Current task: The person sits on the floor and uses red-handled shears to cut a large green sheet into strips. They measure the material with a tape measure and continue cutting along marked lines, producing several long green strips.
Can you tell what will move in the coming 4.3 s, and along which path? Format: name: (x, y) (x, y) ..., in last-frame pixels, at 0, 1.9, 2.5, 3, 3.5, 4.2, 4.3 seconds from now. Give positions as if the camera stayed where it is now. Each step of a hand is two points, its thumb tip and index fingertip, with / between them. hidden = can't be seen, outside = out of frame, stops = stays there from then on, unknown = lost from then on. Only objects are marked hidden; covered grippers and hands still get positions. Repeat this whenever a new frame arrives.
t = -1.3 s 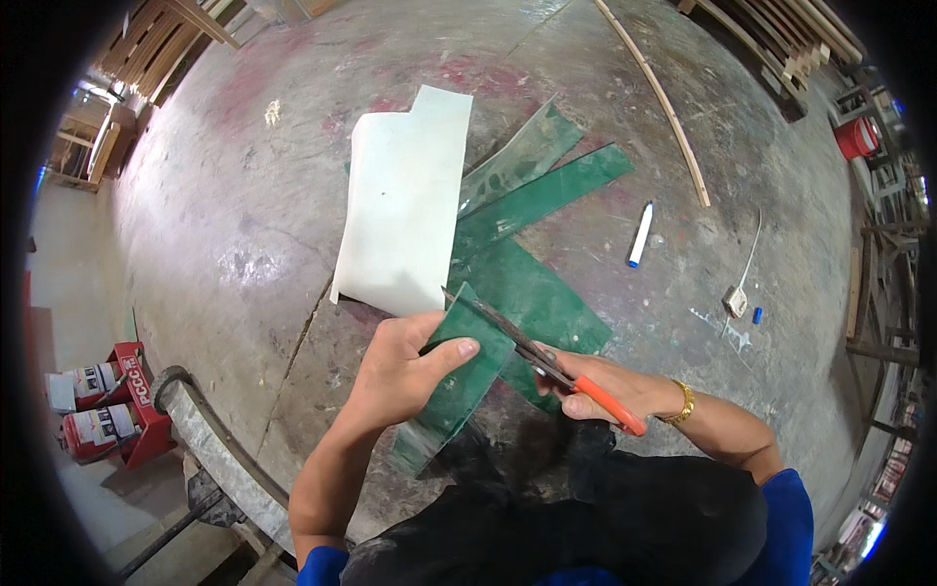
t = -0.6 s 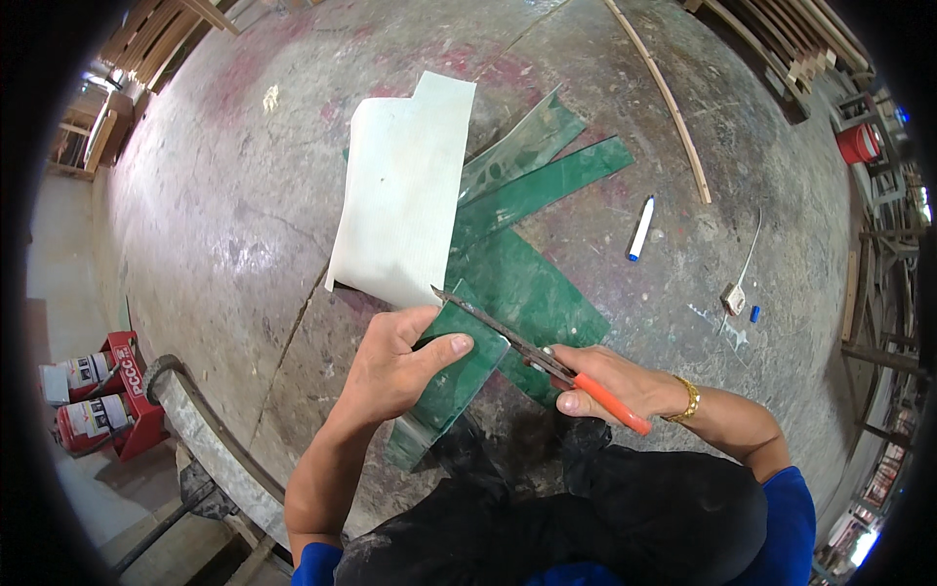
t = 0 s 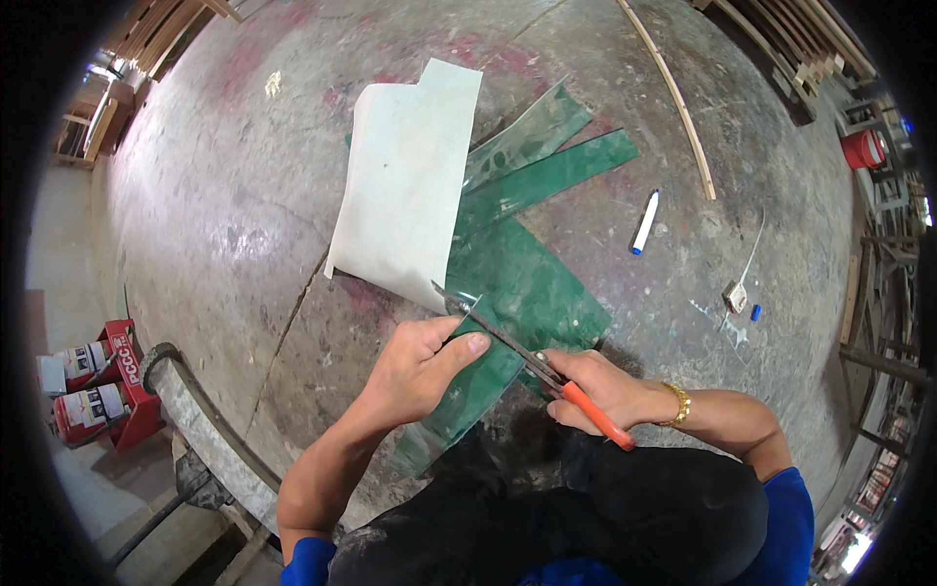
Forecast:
long green strip: (457, 393) (437, 396) (444, 407) (468, 411) (467, 412) (496, 415) (503, 423)
left hand: (481, 339)/(482, 348) (461, 347)/(458, 347) (478, 357)/(479, 352) (492, 385)/(492, 365) (491, 384)/(488, 369) (488, 402)/(498, 376) (484, 411)/(494, 386)
right hand: (550, 420)/(534, 367) (543, 416)/(529, 365) (538, 408)/(520, 351) (528, 412)/(516, 333) (530, 410)/(517, 341) (557, 425)/(537, 317) (557, 437)/(535, 318)

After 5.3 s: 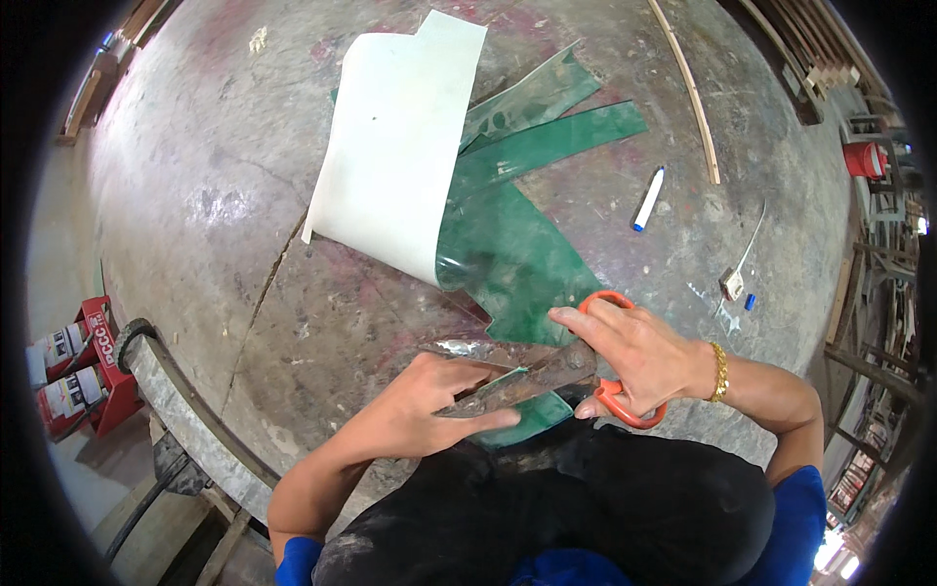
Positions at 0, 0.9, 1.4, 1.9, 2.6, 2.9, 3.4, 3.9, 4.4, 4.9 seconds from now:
red-handled shears: (571, 365) (600, 362) (571, 366) (564, 261) (539, 278) (543, 285) (565, 313) (569, 327) (569, 329) (561, 324)
long green strip: (520, 416) (325, 377) (437, 399) (400, 281) (411, 299) (405, 309) (389, 348) (400, 361) (410, 362) (430, 364)
left hand: (505, 415)/(507, 378) (454, 409)/(450, 392) (447, 402)/(440, 378) (353, 308)/(332, 267) (368, 334)/(331, 285) (362, 340)/(327, 289) (334, 346)/(308, 288) (347, 353)/(332, 294) (368, 350)/(357, 284) (394, 344)/(391, 283)
right hand: (582, 416)/(562, 311) (608, 411)/(590, 314) (579, 433)/(548, 298) (581, 404)/(510, 189) (568, 416)/(477, 202) (565, 420)/(474, 231) (595, 445)/(505, 258) (595, 442)/(529, 291) (590, 419)/(536, 295) (584, 408)/(522, 304)

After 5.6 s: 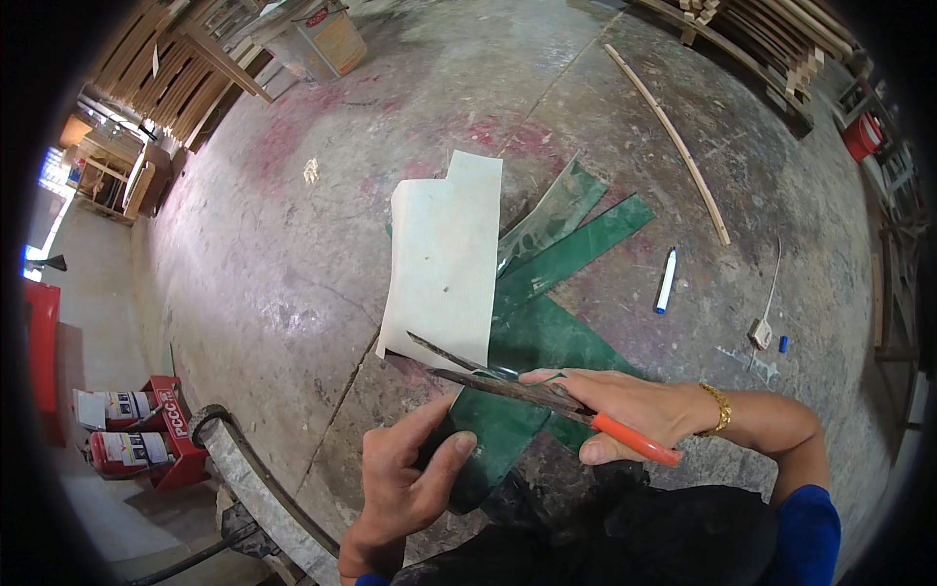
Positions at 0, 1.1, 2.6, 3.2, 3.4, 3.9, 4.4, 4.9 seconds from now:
red-handled shears: (561, 401) (573, 401) (565, 425) (560, 421) (558, 420) (563, 424) (650, 360) (650, 346)
long green strip: (490, 442) (486, 452) (501, 459) (499, 459) (498, 454) (493, 460) (384, 360) (433, 296)
left hand: (468, 435)/(462, 396) (468, 456)/(467, 411) (470, 461)/(471, 410) (464, 457)/(463, 404) (465, 450)/(462, 401) (460, 458)/(459, 410) (358, 317)/(349, 279) (323, 214)/(315, 172)
right hand: (577, 464)/(535, 378) (603, 460)/(543, 377) (600, 487)/(523, 390) (599, 488)/(520, 386) (589, 486)/(518, 389) (597, 484)/(534, 403) (633, 365)/(640, 318) (537, 417)/(518, 399)

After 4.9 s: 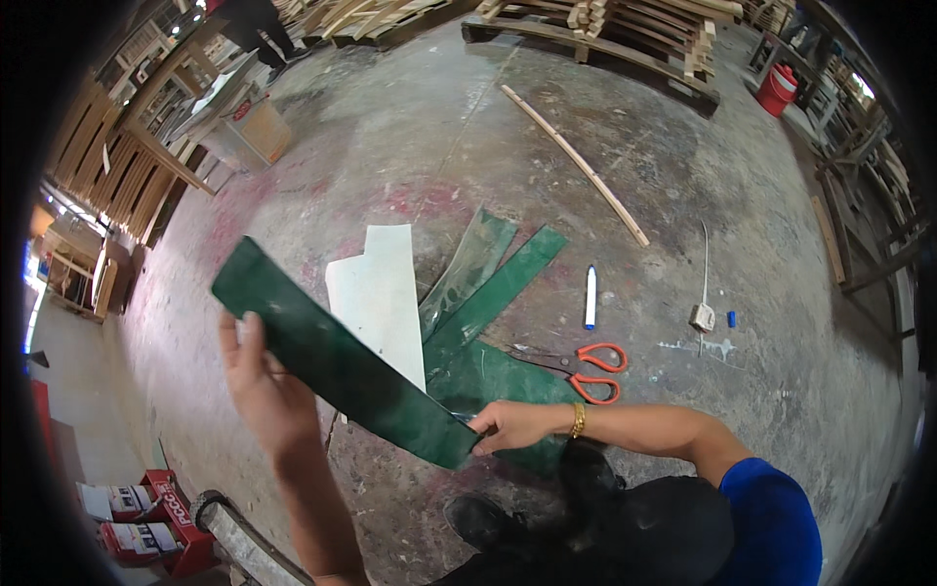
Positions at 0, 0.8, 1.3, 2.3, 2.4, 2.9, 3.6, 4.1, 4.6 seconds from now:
red-handled shears: (571, 366) (566, 376) (575, 376) (574, 373) (574, 376) (618, 295) outside (324, 157) (335, 155)
long green strip: (340, 366) (527, 174) stops
long green strip: (498, 296) (503, 289) (452, 268) hidden hidden (565, 438) (191, 273) (119, 453) (108, 410)
left hand: (254, 317)/(244, 285) (471, 352)/(453, 315) (456, 309)/(455, 273) (559, 537)/(597, 502) (566, 542)/(593, 520) (518, 452)/(509, 428) (76, 156)/(144, 81) unknown
right hand: (479, 452)/(460, 440) (586, 379)/(586, 358) (591, 381)/(581, 350) (563, 402)/(559, 376) (561, 405)/(559, 378) (597, 340)/(600, 298) (220, 137)/outside outside/(237, 56) (267, 550)/(246, 49)

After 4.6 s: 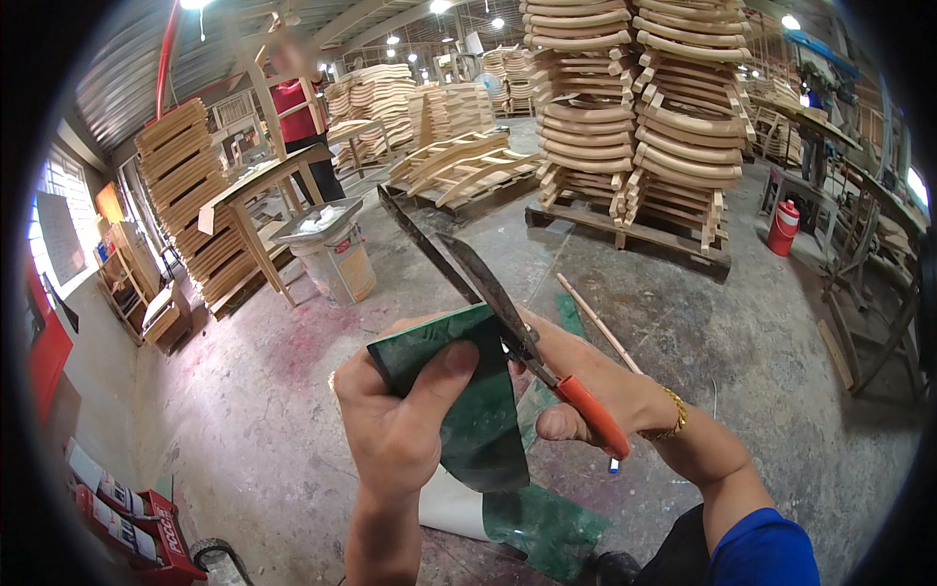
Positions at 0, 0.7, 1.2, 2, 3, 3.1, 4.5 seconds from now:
red-handled shears: (530, 355) (530, 382) (535, 408) (536, 399) (533, 411) (532, 411) (532, 402)
long green strip: (471, 407) (439, 438) (422, 454) (434, 448) (414, 456) (413, 456) (437, 432)
left hand: (464, 348)/(462, 322) (447, 380)/(451, 359) (438, 407)/(443, 387) (453, 393)/(453, 379) (443, 411)/(441, 392) (443, 411)/(441, 392) (452, 406)/(443, 373)
right hand: (533, 438)/(494, 299) (549, 455)/(493, 360) (575, 480)/(498, 383) (564, 461)/(499, 367) (559, 468)/(509, 405) (558, 468)/(510, 406) (555, 458)/(519, 400)

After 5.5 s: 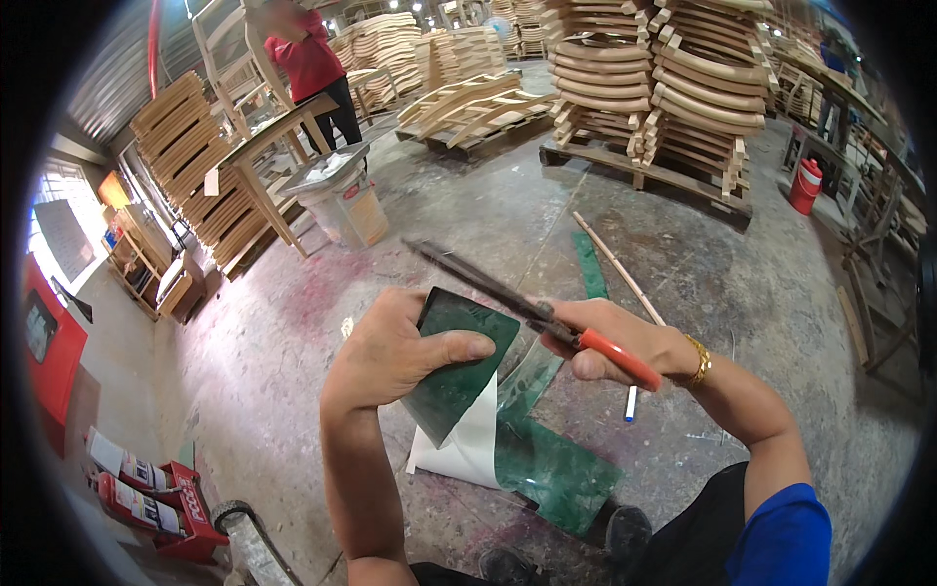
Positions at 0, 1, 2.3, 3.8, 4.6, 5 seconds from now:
red-handled shears: (548, 322) (552, 229) (532, 264) (537, 256) (532, 261) (531, 261)
long green strip: (457, 369) (457, 322) (417, 263) (404, 266) (407, 266) (396, 274)
left hand: (488, 339)/(477, 323) (490, 283)/(510, 255) (452, 239)/(445, 233) (453, 244)/(441, 233) (454, 243)/(445, 242) (449, 247)/(433, 236)
right hand: (570, 377)/(538, 338) (528, 257)/(530, 204) (520, 303)/(507, 279) (526, 298)/(528, 285) (524, 296)/(516, 293) (526, 295)/(518, 293)

